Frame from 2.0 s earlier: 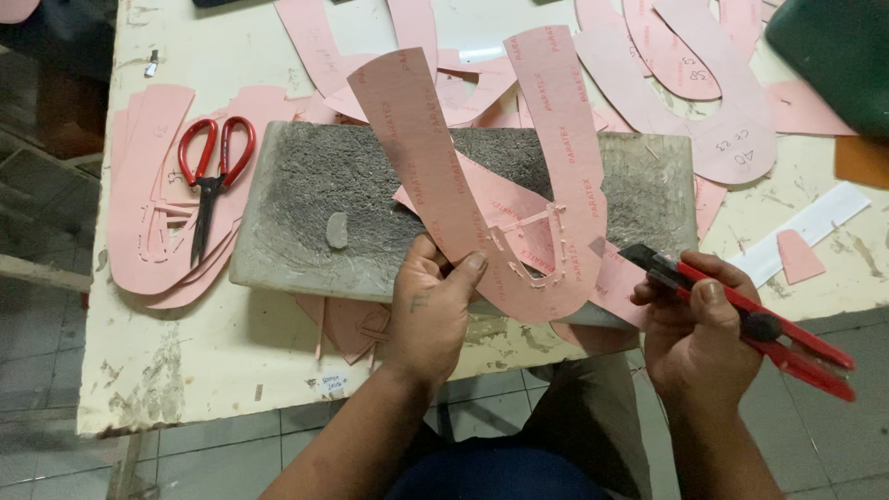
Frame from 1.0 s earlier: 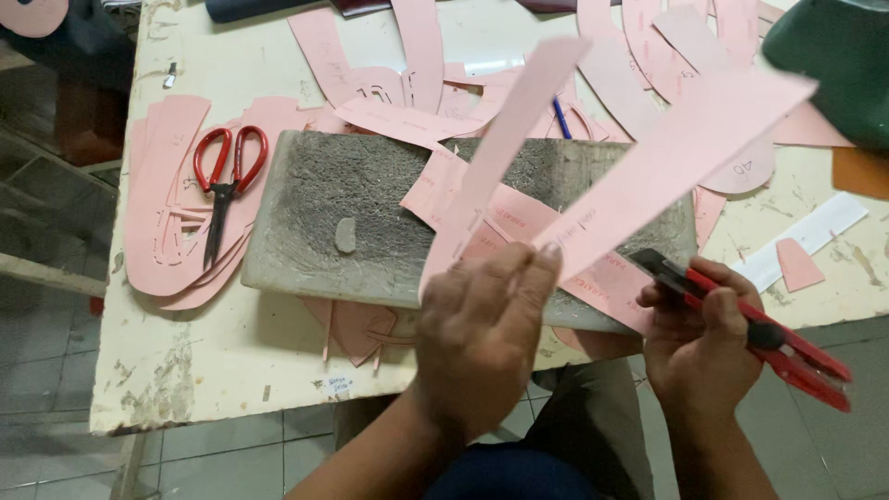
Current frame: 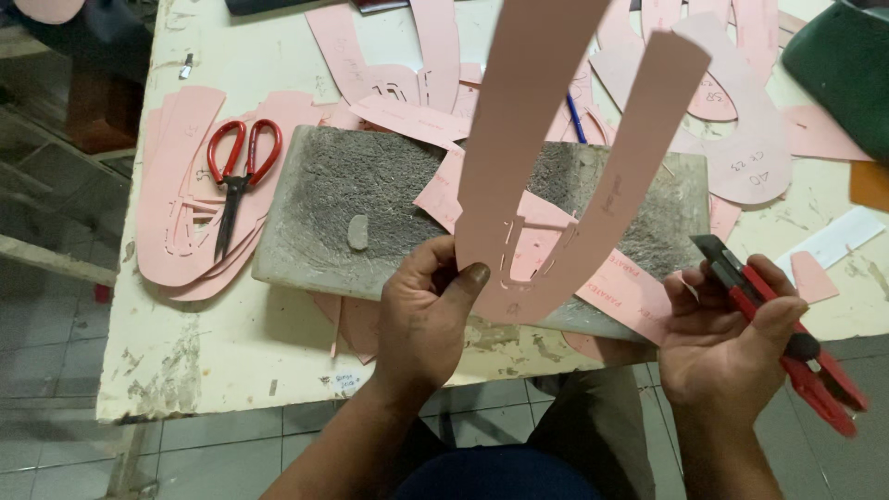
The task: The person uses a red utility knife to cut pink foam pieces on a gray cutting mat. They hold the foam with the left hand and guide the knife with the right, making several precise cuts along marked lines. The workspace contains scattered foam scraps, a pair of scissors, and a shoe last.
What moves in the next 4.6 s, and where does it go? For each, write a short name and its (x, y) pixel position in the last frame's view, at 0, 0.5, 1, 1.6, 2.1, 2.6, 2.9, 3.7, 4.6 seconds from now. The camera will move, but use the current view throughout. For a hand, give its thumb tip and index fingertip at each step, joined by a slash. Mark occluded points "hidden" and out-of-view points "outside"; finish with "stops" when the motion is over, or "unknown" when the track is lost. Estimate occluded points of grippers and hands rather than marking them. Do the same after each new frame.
pink U-shaped shoe pattern piece: (486, 222) (475, 210) (471, 210) (517, 238) (518, 223) (509, 221) stops
red utility knife: (778, 331) (770, 335) (769, 340) (761, 312) (709, 311) (706, 320) (711, 318) (703, 326) (689, 333)
left hand: (481, 268)/(487, 253) (490, 252)/(490, 230) (486, 250)/(488, 232) (572, 310)/(564, 322) (554, 304)/(549, 260) (555, 310)/(547, 263) (560, 306)/(566, 258) (553, 310)/(551, 276) (562, 308)/(549, 280)
right hand: (807, 312)/(755, 264) (763, 311)/(728, 281) (771, 324)/(724, 286) (735, 273)/(706, 251) (632, 285)/(631, 261) (630, 297)/(626, 275) (634, 292)/(633, 271) (625, 299)/(625, 275) (610, 304)/(610, 277)

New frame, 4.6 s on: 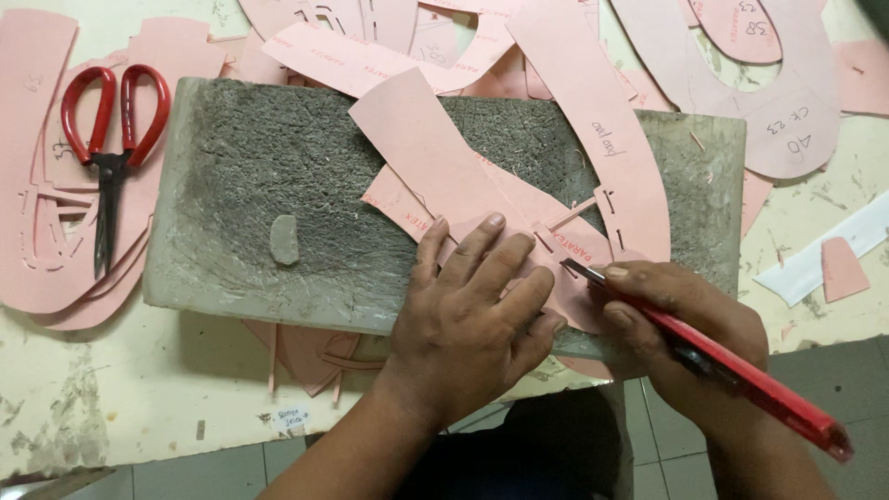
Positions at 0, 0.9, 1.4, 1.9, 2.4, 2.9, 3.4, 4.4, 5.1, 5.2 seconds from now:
pink U-shaped shoe pattern piece: (483, 203) (482, 202) (503, 218) (513, 203) (513, 202) (512, 203) (525, 214) (514, 207) stops
red utility knife: (711, 353) (697, 364) (720, 335) (720, 338) (691, 371) (716, 334) (712, 327) (710, 331) (694, 357) (690, 360)
left hand: (556, 318)/(539, 281) (551, 319)/(534, 277) (472, 202)/(403, 158) (539, 242)/(548, 239) (540, 236)/(549, 231) (541, 242)/(534, 231) (552, 252)/(535, 235) (543, 252)/(517, 239) (537, 248)/(521, 238) (536, 248)/(520, 242)
right hand: (613, 308)/(615, 275) (610, 315)/(614, 286) (625, 302)/(625, 273) (632, 299)/(631, 271) (605, 305)/(612, 282) (630, 292)/(632, 263) (622, 287)/(623, 260) (619, 288)/(619, 263) (612, 298)/(616, 277) (611, 301)/(615, 279)

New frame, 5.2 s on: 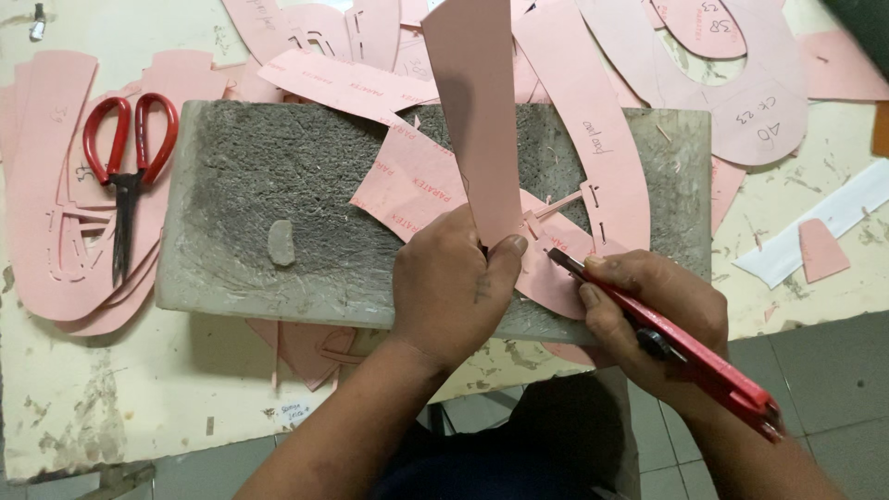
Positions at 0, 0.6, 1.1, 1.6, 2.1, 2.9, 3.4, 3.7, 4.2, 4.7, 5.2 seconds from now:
pink U-shaped shoe pattern piece: (496, 206) (489, 202) (496, 209) (503, 212) (500, 212) (475, 190) (468, 193) (470, 192) (469, 190) (460, 189) (437, 175)
red utility knife: (670, 340) (674, 348) (691, 330) (690, 324) (692, 335) (756, 331) (788, 311) (789, 309) (785, 306) (778, 314) (709, 356)
left hand: (518, 241)/(504, 236) (510, 235)/(499, 235) (527, 251)/(518, 250) (526, 249)/(517, 242) (522, 247)/(510, 252) (505, 235)/(501, 218) (501, 238)/(502, 225) (502, 240)/(506, 223) (501, 238)/(499, 226) (495, 235)/(493, 220) (477, 214)/(479, 209)
right hand: (593, 289)/(596, 267) (592, 295)/(597, 276) (608, 290)/(613, 262) (603, 287)/(604, 260) (603, 295)/(606, 272) (736, 325)/(715, 245) (814, 316)/(743, 239) (826, 309)/(742, 236) (818, 299)/(729, 239) (813, 302)/(702, 249) (672, 367)/(614, 256)

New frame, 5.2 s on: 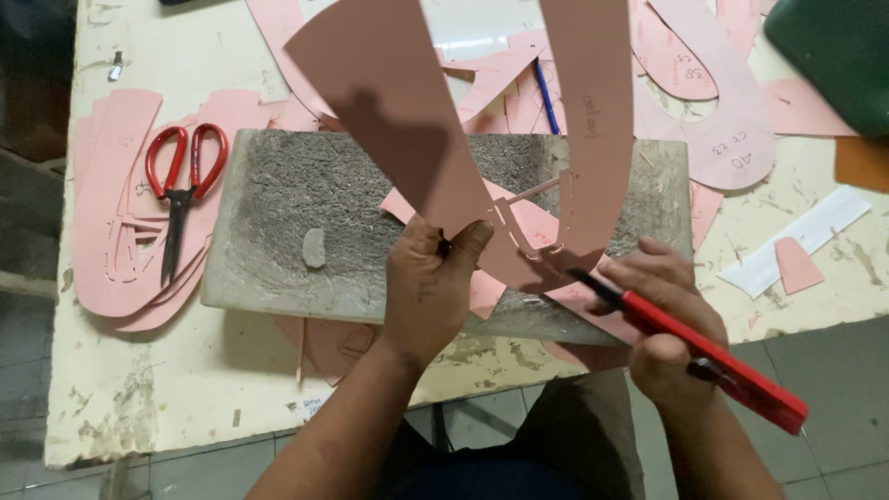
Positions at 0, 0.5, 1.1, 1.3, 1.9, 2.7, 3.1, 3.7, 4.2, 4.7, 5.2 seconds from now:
pink U-shaped shoe pattern piece: (451, 194) (471, 196) (502, 219) (517, 216) (537, 209) stops
red utility knife: (690, 347) (631, 361) (677, 319) (677, 320) (671, 318) (692, 311) (686, 304) (674, 322) (673, 321) (672, 325) (659, 333)
left hand: (486, 228)/(488, 224) (487, 225)/(490, 217) (515, 268)/(495, 195) (518, 252)/(519, 192) (520, 245)/(523, 158) (530, 252)/(525, 191) (532, 250)/(524, 191) (530, 251)/(520, 191) (527, 238)/(520, 193) (528, 238)/(522, 215) (530, 234)/(525, 197)
right hand: (657, 354)/(607, 265) (572, 366)/(551, 288) (615, 314)/(601, 255) (622, 312)/(603, 255) (583, 299)/(580, 270) (605, 295)/(600, 273) (599, 284)/(591, 266) (589, 294)/(584, 273) (584, 301)/(580, 278) (584, 302)/(585, 278) (569, 310)/(572, 279)

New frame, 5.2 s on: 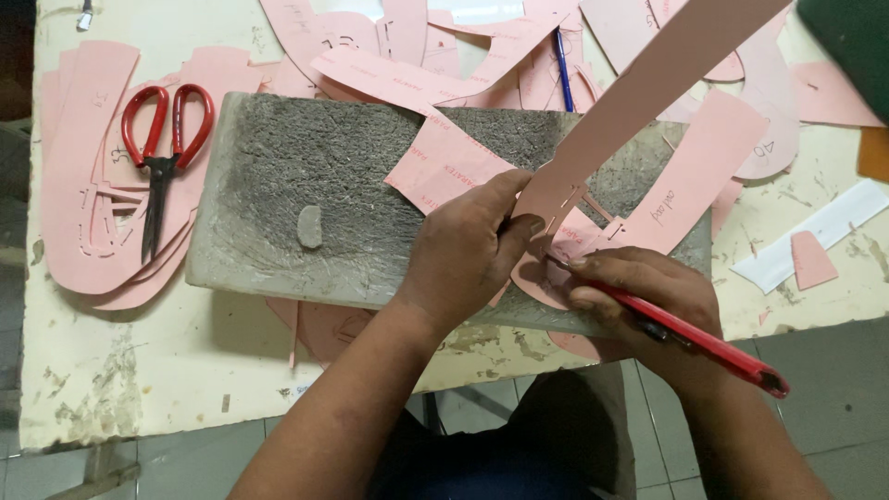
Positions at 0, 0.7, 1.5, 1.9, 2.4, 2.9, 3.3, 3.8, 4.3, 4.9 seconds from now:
pink U-shaped shoe pattern piece: (554, 187) (564, 195) (501, 138) (518, 142) (493, 188) stops
red utility knife: (670, 325) (692, 285) (735, 303) (725, 307) (684, 298) (675, 301) (672, 303) (673, 298) (672, 296) (668, 307)
left hand: (540, 217)/(536, 177) (539, 215)/(528, 203) (499, 181)/(485, 173) (506, 194)/(497, 177) (514, 247)/(483, 209) (513, 249)/(478, 195) (513, 250)/(475, 195) (513, 251)/(477, 193) (513, 251)/(484, 199) (509, 245)/(493, 220)
right hand: (576, 298)/(580, 266) (603, 275)/(593, 253) (698, 272)/(661, 255) (666, 270)/(656, 248) (604, 255)/(595, 241) (597, 258)/(591, 248) (595, 259)/(586, 250) (594, 254)/(583, 249) (588, 255)/(579, 248) (587, 266)/(581, 256)

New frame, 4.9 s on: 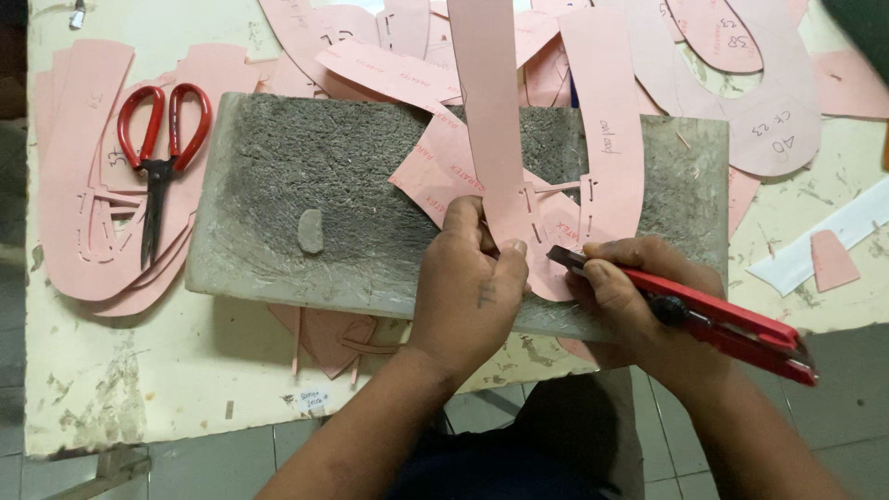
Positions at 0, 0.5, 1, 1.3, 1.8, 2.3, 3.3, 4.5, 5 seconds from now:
pink U-shaped shoe pattern piece: (503, 192) (510, 188) (510, 189) (516, 186) (519, 186) (549, 187) (563, 184) (557, 184) (567, 180)
red utility knife: (683, 310) (691, 304) (683, 313) (695, 294) (689, 294) (689, 298) (705, 296) (692, 313) (719, 330)
left hand: (517, 246)/(501, 219) (522, 241)/(513, 241) (519, 240)/(513, 242) (517, 239)/(514, 235) (514, 234)/(510, 234) (526, 219)/(530, 202) (536, 214)/(538, 171) (534, 209)/(531, 173) (531, 209)/(527, 200)
right hand: (599, 267)/(592, 255) (601, 265)/(593, 254) (591, 280)/(589, 258) (592, 271)/(589, 251) (594, 276)/(588, 257) (597, 282)/(588, 258) (605, 272)/(596, 252) (592, 288)/(586, 271) (627, 292)/(617, 264)

